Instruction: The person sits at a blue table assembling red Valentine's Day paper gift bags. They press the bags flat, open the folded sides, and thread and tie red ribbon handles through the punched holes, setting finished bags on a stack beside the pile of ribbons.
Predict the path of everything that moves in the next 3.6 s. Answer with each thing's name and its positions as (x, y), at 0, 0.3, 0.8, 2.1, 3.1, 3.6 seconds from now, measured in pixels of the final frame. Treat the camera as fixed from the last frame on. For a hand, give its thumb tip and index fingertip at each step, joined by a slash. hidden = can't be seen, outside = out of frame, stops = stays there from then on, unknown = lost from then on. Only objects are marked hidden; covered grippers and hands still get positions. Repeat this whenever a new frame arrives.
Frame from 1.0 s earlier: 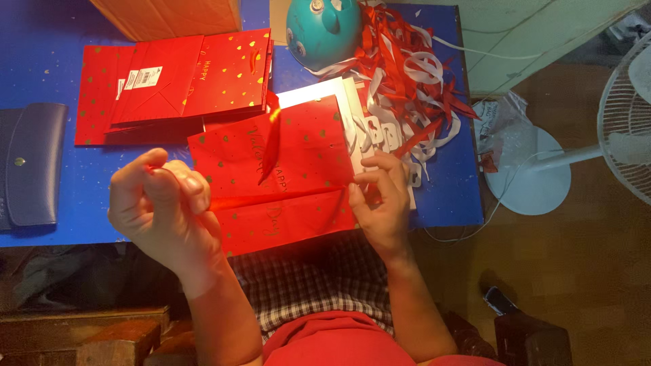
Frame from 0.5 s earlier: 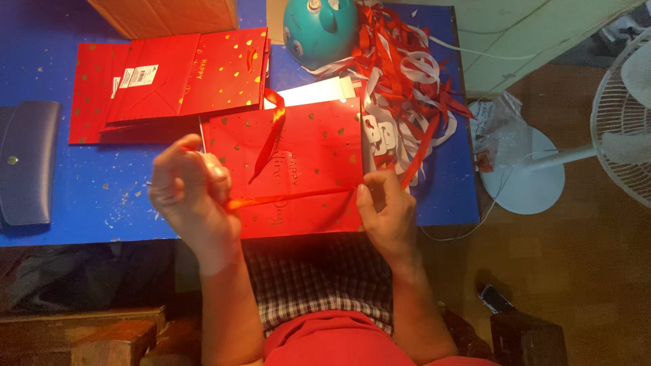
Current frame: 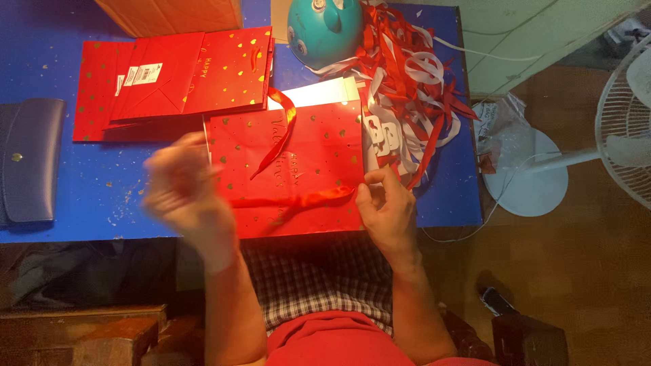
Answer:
red gift bag with gold hearts: (286, 170) (284, 171) (286, 174) (283, 188) stops
red ribbon handle: (297, 200) (327, 210) (327, 212) (330, 213) (349, 153) (357, 152)
left hand: (204, 143)/(201, 145) (331, 157)/(328, 152) (327, 157)/(323, 152) (335, 161)/(325, 164) stops
right hand: (361, 185)/(368, 181) (360, 187)/(362, 164) (348, 158)/(349, 136) (349, 159)/(342, 153) (365, 151)/(365, 141) (379, 148)/(379, 144)

